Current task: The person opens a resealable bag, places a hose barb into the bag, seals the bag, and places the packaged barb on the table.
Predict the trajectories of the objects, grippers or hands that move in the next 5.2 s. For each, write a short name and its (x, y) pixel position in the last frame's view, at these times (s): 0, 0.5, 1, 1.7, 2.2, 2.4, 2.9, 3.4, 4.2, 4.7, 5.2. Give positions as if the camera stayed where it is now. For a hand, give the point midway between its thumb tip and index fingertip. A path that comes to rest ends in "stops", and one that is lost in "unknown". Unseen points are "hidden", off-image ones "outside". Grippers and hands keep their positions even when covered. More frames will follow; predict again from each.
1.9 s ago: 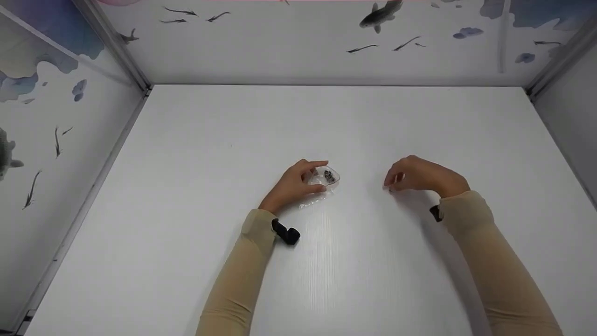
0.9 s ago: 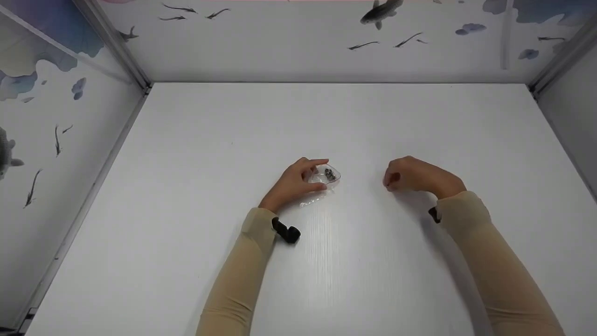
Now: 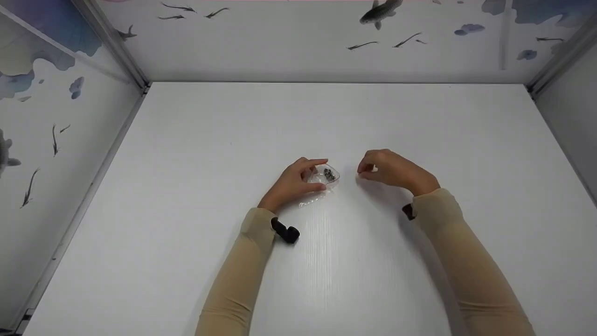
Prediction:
clear resealable plastic bag: (319, 184) (319, 184) (318, 185) (318, 184) (318, 186) (316, 188) (317, 190) (323, 189) (340, 177) (346, 178) (345, 178)
small metal hose barb: (359, 175) (341, 173) (326, 174) hidden hidden hidden hidden hidden hidden hidden hidden
left hand: (332, 175) (331, 175) (331, 175) (332, 174) (330, 165) (327, 166) (328, 168) (322, 164) (330, 157) (334, 161) (335, 162)
right hand: (364, 179) (346, 176) (334, 177) (339, 176) (338, 192) (338, 195) (340, 194) (350, 178) (371, 156) (377, 160) (375, 163)

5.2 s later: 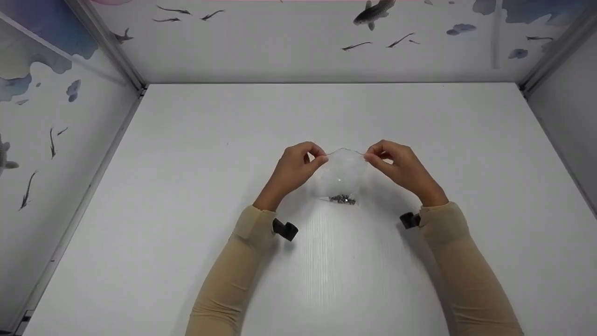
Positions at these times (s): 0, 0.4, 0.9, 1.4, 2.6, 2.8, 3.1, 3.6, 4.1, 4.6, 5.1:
left hand: (330, 161) (334, 163) (332, 162) (335, 166) stops
right hand: (369, 161) (368, 167) (369, 166) (364, 171) (361, 172) (361, 171) (360, 171) (355, 170) (355, 169) (350, 171) (347, 168)

